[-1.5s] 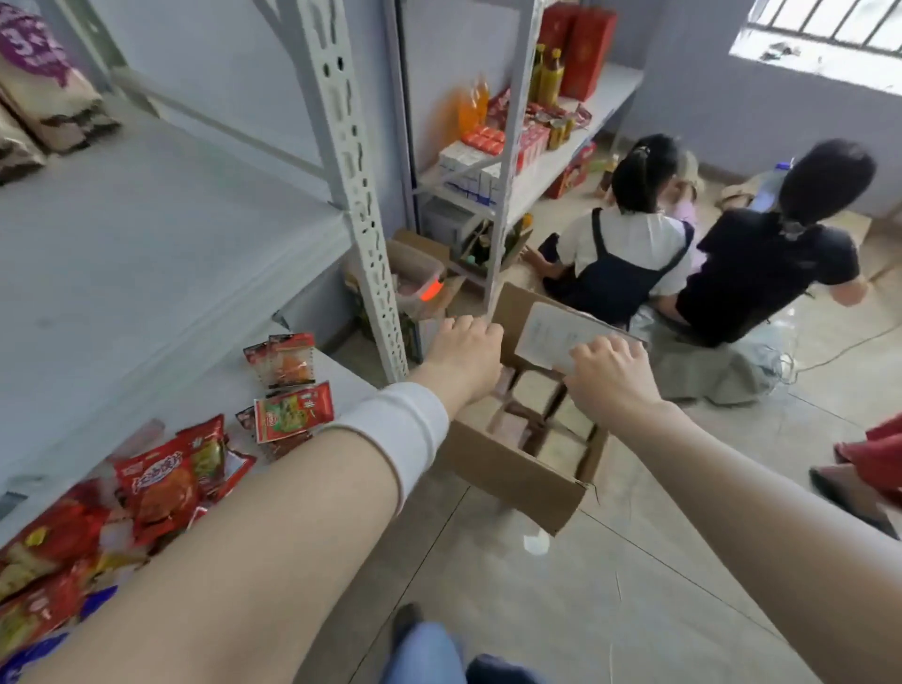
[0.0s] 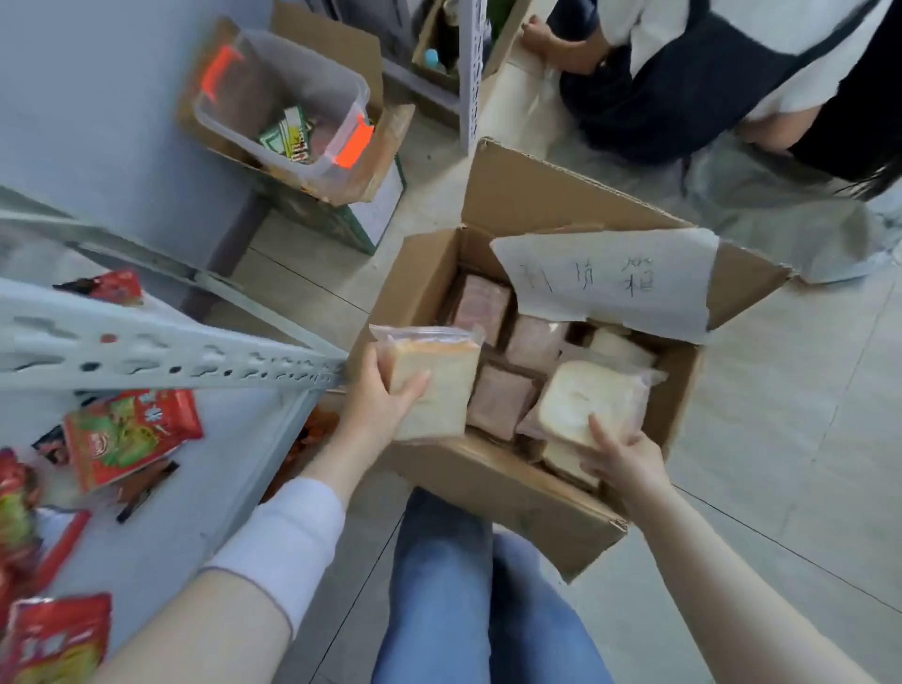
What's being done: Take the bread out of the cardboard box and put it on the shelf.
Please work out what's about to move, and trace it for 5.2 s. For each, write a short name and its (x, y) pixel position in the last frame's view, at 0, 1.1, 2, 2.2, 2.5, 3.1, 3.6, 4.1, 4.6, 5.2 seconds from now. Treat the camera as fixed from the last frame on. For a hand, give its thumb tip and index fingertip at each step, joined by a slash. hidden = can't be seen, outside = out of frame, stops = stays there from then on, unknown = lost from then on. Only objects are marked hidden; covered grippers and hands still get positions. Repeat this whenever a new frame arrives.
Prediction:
packaged white bread: (620, 350) (620, 350) (620, 350) (620, 350) (620, 350) (620, 350) (620, 350) (616, 371) (619, 378) (560, 434)
packaged white bread: (568, 461) (568, 461) (568, 461) (568, 461) (568, 461) (568, 461) (568, 461) (557, 431) (597, 456) (662, 613)

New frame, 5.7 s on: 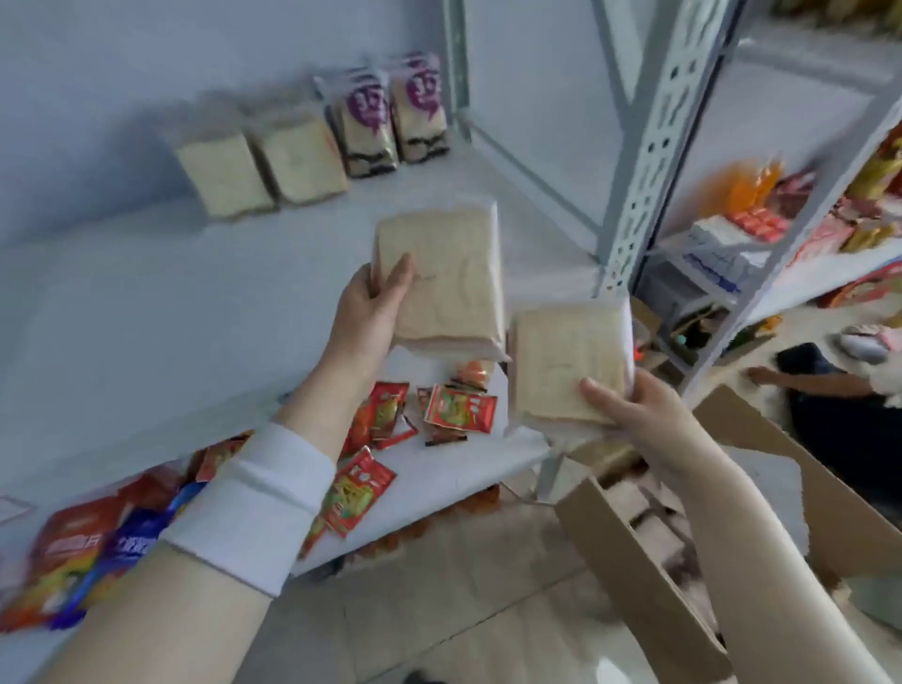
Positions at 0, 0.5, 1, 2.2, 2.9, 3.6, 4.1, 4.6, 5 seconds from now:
packaged white bread: (441, 278) (206, 197) (230, 181) hidden hidden hidden hidden hidden hidden
packaged white bread: (569, 362) (316, 193) (309, 166) hidden hidden hidden hidden hidden hidden
packaged purple swirl bread: (696, 517) (696, 517) (696, 517) (696, 517) (696, 517) (696, 517) (702, 522) (714, 528) (714, 543)
white paper sign with handwriting: (768, 496) (768, 496) (768, 496) (768, 496) (742, 483) (753, 476) (753, 486) (759, 486) (762, 494)
left hand: (406, 250)/(413, 264) (187, 192)/(177, 196) (216, 182)/(201, 185) (710, 493)/(721, 457) (712, 446)/(715, 429) (759, 438)/(765, 442) (755, 445)/(767, 452) (745, 429)/(780, 452) (751, 432)/(785, 456)
right hand: (580, 383)/(577, 373) (319, 212)/(345, 208) (315, 187)/(340, 165) (833, 590)/(865, 559) (754, 512)/(780, 518) (691, 522)/(712, 544) (701, 524)/(705, 551) (710, 530)/(710, 552) (716, 542)/(712, 565)

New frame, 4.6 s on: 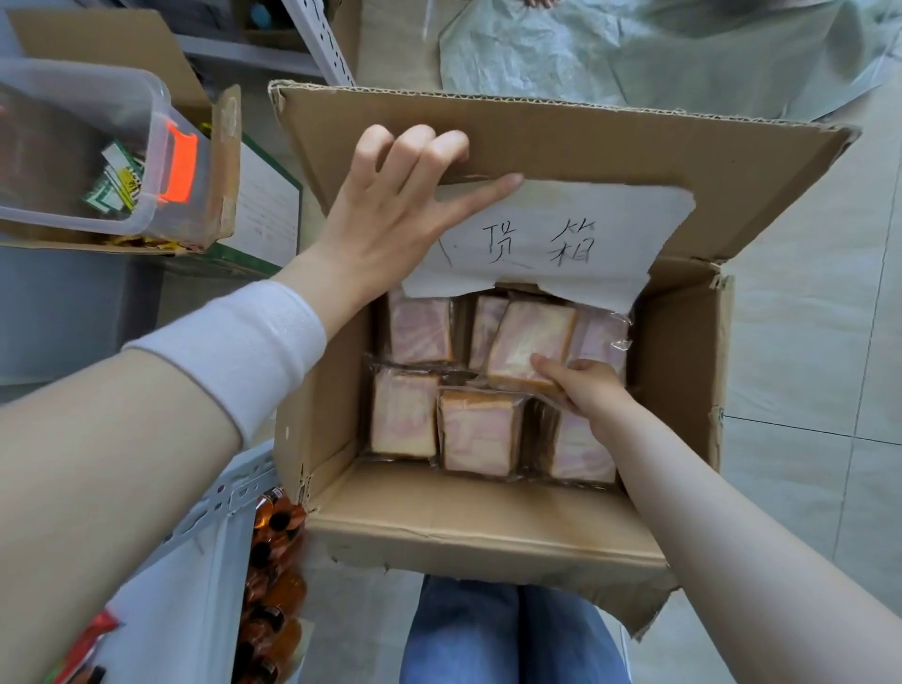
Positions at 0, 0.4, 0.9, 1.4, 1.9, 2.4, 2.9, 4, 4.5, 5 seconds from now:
packaged purple swirl bread: (530, 343) (546, 370) (527, 374) (517, 304) (525, 307) (540, 390) hidden hidden hidden hidden
packaged purple swirl bread: (420, 327) (420, 327) (420, 327) (415, 312) (405, 325) (339, 480) hidden hidden hidden hidden
white paper sign with handwriting: (533, 243) (548, 258) (535, 269) stops
left hand: (425, 162)/(515, 151) (438, 164)/(528, 151) (419, 347)/(368, 323) (415, 324)/(375, 312) (402, 315)/(377, 310) (286, 426)/(296, 436) unknown
right hand: (529, 352)/(549, 370) (548, 370)/(565, 386) (533, 375)/(549, 383) (530, 286)/(530, 300) (533, 296)/(536, 311) (546, 393)/(559, 415) unknown

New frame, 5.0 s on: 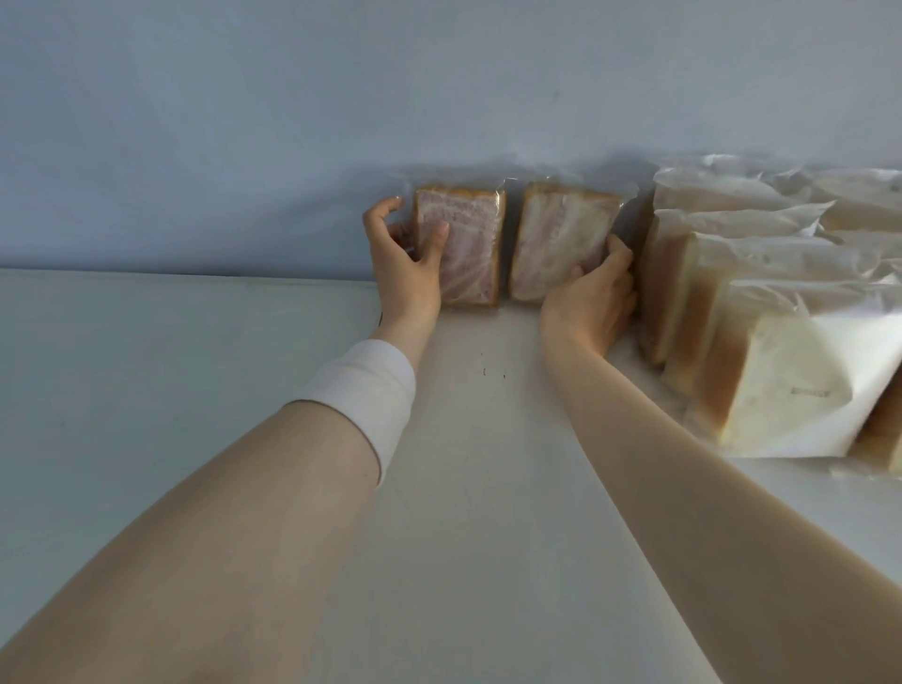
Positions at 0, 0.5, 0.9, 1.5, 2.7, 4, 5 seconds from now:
packaged purple swirl bread: (564, 244) (575, 224) stops
packaged purple swirl bread: (458, 245) (458, 199) stops
packaged purple swirl bread: outside outside outside outside outside (438, 404) (436, 300)
packaged purple swirl bread: outside outside outside outside outside (659, 440) (567, 290)
left hand: (439, 228)/(399, 206) (464, 426)/(459, 346) outside unknown
right hand: (587, 271)/(620, 237) (570, 450)/(611, 373) outside unknown

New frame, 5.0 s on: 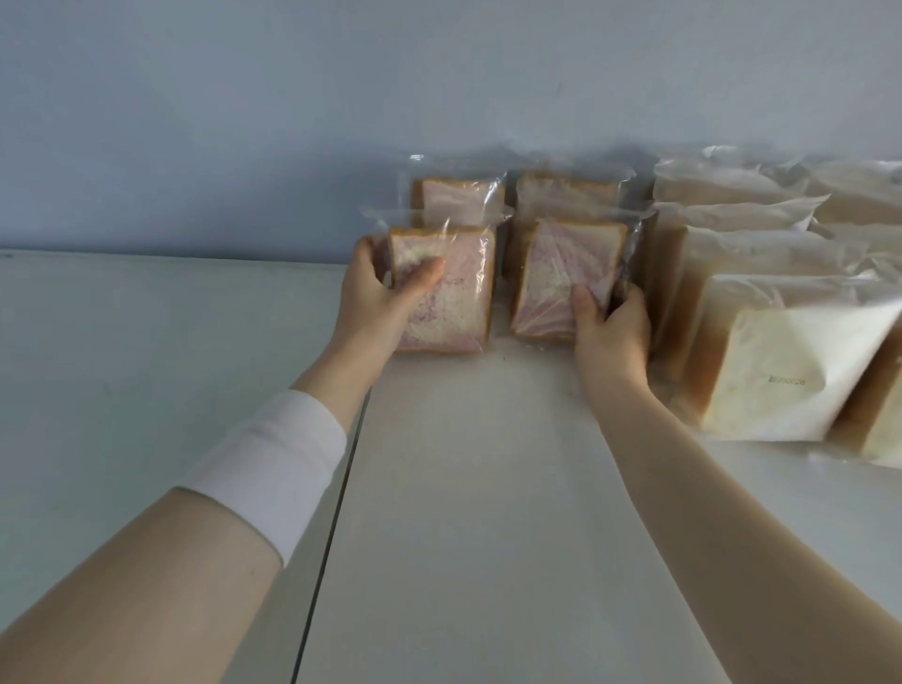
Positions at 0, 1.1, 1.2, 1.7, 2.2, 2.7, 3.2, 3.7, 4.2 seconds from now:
packaged purple swirl bread: (443, 286) (468, 247) (469, 238) stops
packaged purple swirl bread: (568, 278) (577, 256) (592, 245) stops
left hand: (443, 263)/(407, 250) (473, 237)/(391, 203) (477, 233)/(390, 189) outside/(841, 632) unknown
right hand: (582, 282)/(603, 275) (572, 283)/(631, 228) (562, 305)/(605, 230) outside unknown

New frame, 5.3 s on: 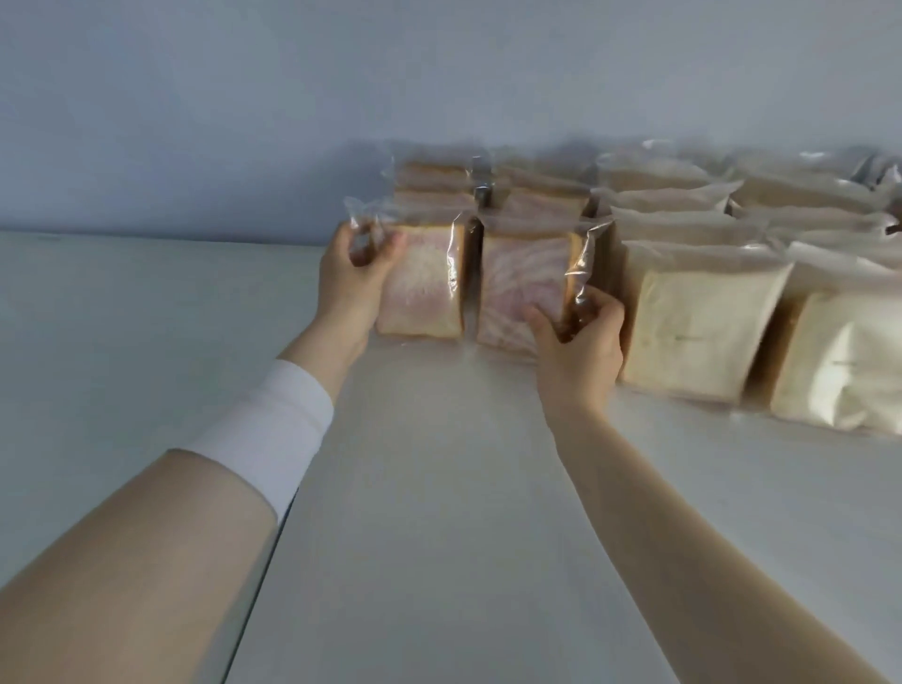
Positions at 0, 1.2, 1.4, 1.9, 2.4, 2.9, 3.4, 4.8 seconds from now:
packaged purple swirl bread: (420, 279) (429, 246) stops
packaged purple swirl bread: (528, 289) (535, 254) stops
packaged purple swirl bread: hidden hidden outside outside outside outside outside (395, 351)
packaged purple swirl bread: outside outside outside outside outside outside outside (540, 338)
left hand: (403, 231)/(385, 228) outside unknown
right hand: (534, 306)/(576, 290) outside unknown

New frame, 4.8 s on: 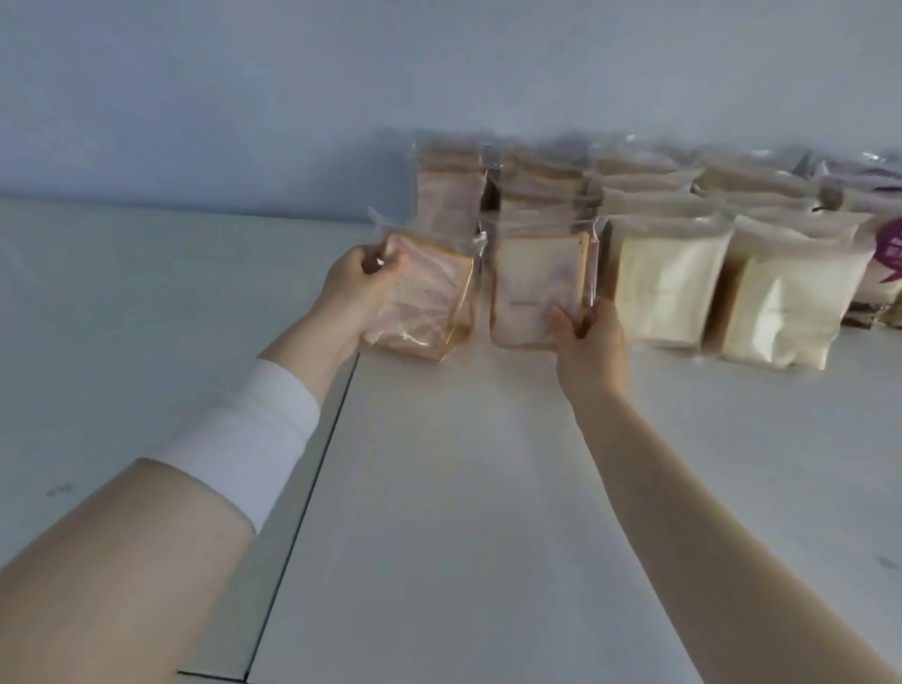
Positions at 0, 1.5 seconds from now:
left hand: (405, 252)/(400, 255) outside
right hand: (552, 306)/(567, 311) outside

